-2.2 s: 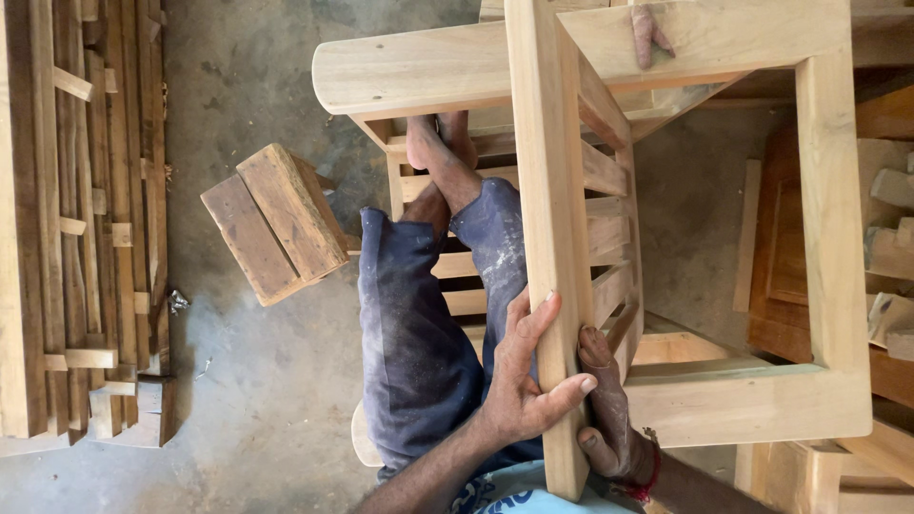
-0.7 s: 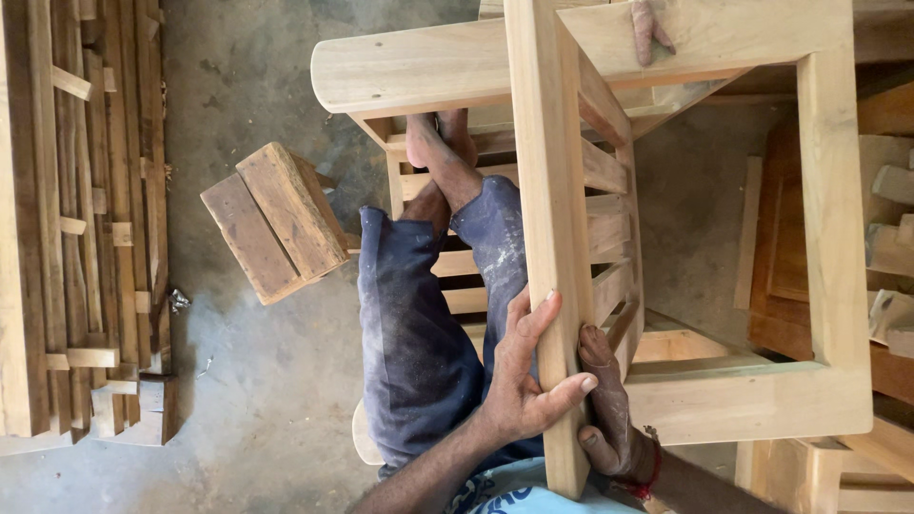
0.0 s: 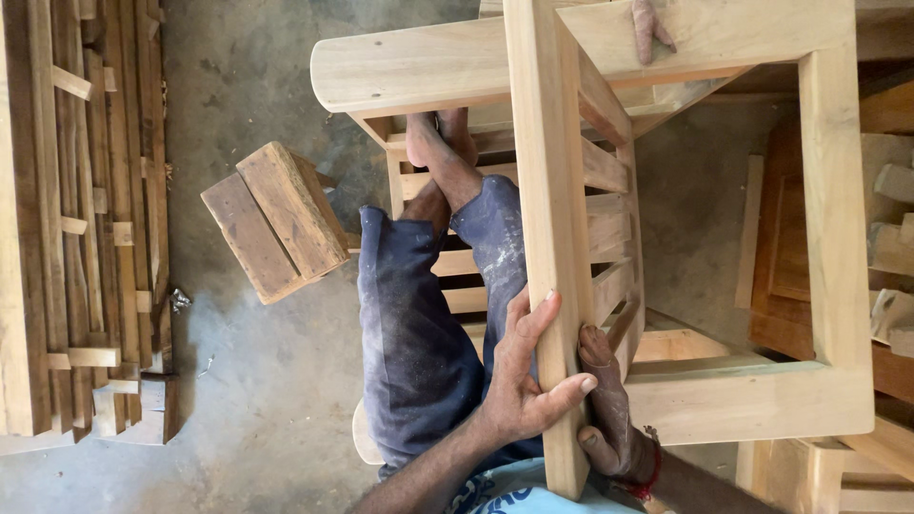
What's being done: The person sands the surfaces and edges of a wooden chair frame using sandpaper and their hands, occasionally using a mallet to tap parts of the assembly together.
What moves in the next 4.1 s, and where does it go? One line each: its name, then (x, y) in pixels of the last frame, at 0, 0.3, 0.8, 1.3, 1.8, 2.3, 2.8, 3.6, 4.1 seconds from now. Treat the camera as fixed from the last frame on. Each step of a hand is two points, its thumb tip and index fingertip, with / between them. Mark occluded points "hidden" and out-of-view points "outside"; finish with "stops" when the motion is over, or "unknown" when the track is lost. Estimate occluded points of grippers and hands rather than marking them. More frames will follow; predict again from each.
reddish-brown sandpaper piece: (607, 395) (606, 394) (607, 395) (607, 393) (607, 396) (599, 280) (590, 279) (584, 233) (571, 63)
left hand: (589, 383)/(554, 295) (588, 383)/(554, 296) (586, 384)/(555, 295) (586, 383)/(556, 296) (588, 385)/(556, 298) (590, 383)/(559, 297) (580, 379)/(512, 274) (583, 379)/(512, 262) (586, 381)/(514, 261)
right hand: (590, 433)/(596, 339) (589, 434)/(595, 340) (590, 432)/(593, 340) (590, 433)/(596, 342) (590, 435)/(593, 342) (582, 313)/(577, 243) (583, 310)/(573, 240) (572, 261)/(572, 185) (565, 107)/(564, 50)

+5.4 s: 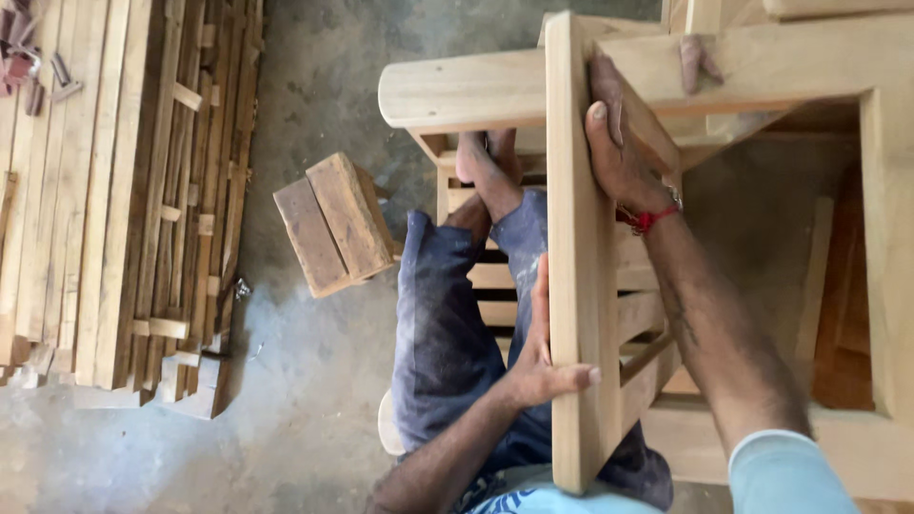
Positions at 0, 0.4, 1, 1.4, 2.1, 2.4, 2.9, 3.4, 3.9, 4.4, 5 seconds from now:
reddish-brown sandpaper piece: (607, 93) (613, 299) (614, 280) (613, 61) (614, 97) (615, 254) (615, 176) (617, 441) (602, 206) (602, 174) (612, 340)
left hand: (596, 376)/(538, 259) (598, 381)/(539, 260) (599, 378)/(538, 255) (598, 375)/(541, 250) (596, 373)/(541, 249) (594, 373)/(541, 252) (591, 372)/(541, 259) (591, 358)/(544, 271) (475, 314)/(446, 267) (459, 296)/(436, 258) (460, 294)/(438, 258)
right hand: (596, 121)/(600, 76) (600, 312)/(601, 249) (599, 317)/(603, 255) (600, 94)/(609, 49) (609, 139)/(624, 89) (616, 276)/(631, 221) (626, 192)/(638, 141) (601, 460)/(605, 376) (601, 239)/(615, 184) (596, 213)/(608, 158) (602, 369)/(602, 294)

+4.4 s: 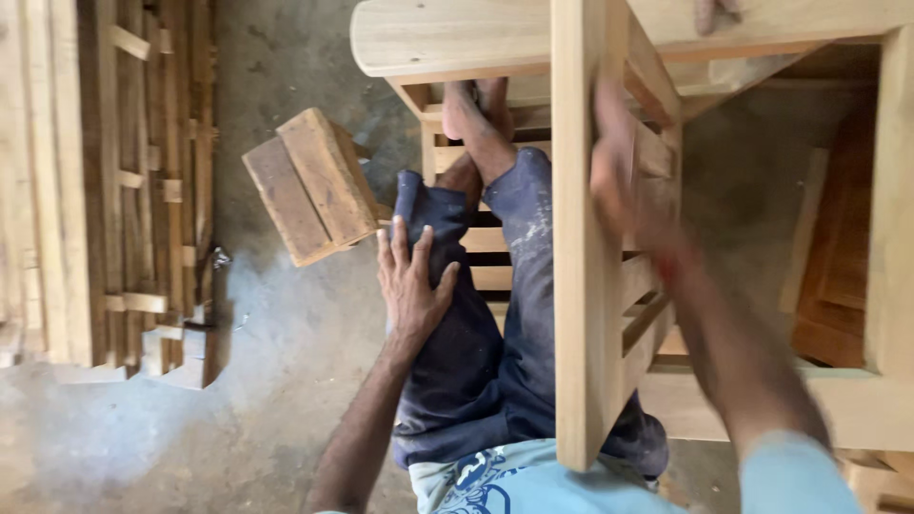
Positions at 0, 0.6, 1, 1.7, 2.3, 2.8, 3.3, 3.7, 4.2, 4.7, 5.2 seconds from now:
reddish-brown sandpaper piece: (614, 128) (623, 314) (617, 41) (624, 23) (629, 6) (618, 177) (623, 224) (627, 12) (631, 393) (617, 186) (618, 175)
right hand: (608, 174)/(619, 109) (613, 345)/(611, 262) (609, 85)/(614, 51) unknown

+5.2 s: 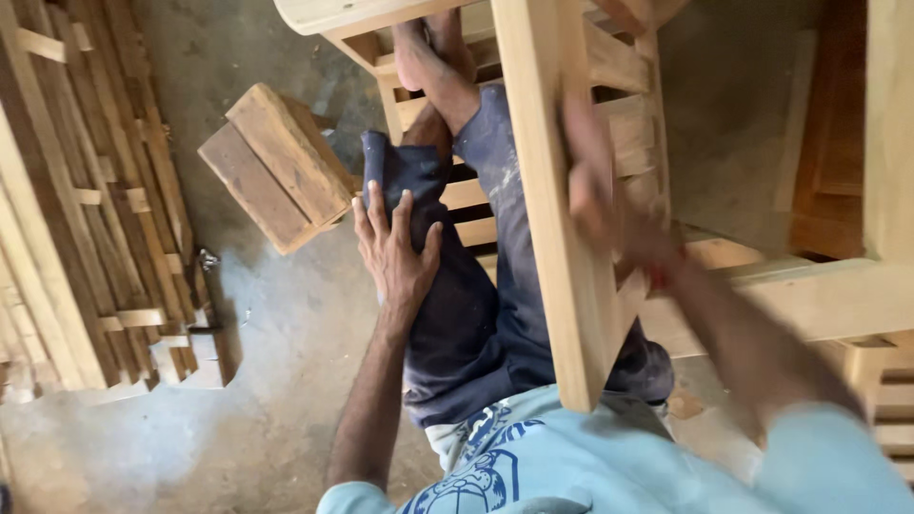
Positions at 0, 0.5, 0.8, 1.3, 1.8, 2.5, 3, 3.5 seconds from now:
reddish-brown sandpaper piece: (581, 113) (581, 100) (581, 93) (626, 359) (616, 211) outside (620, 264) hidden

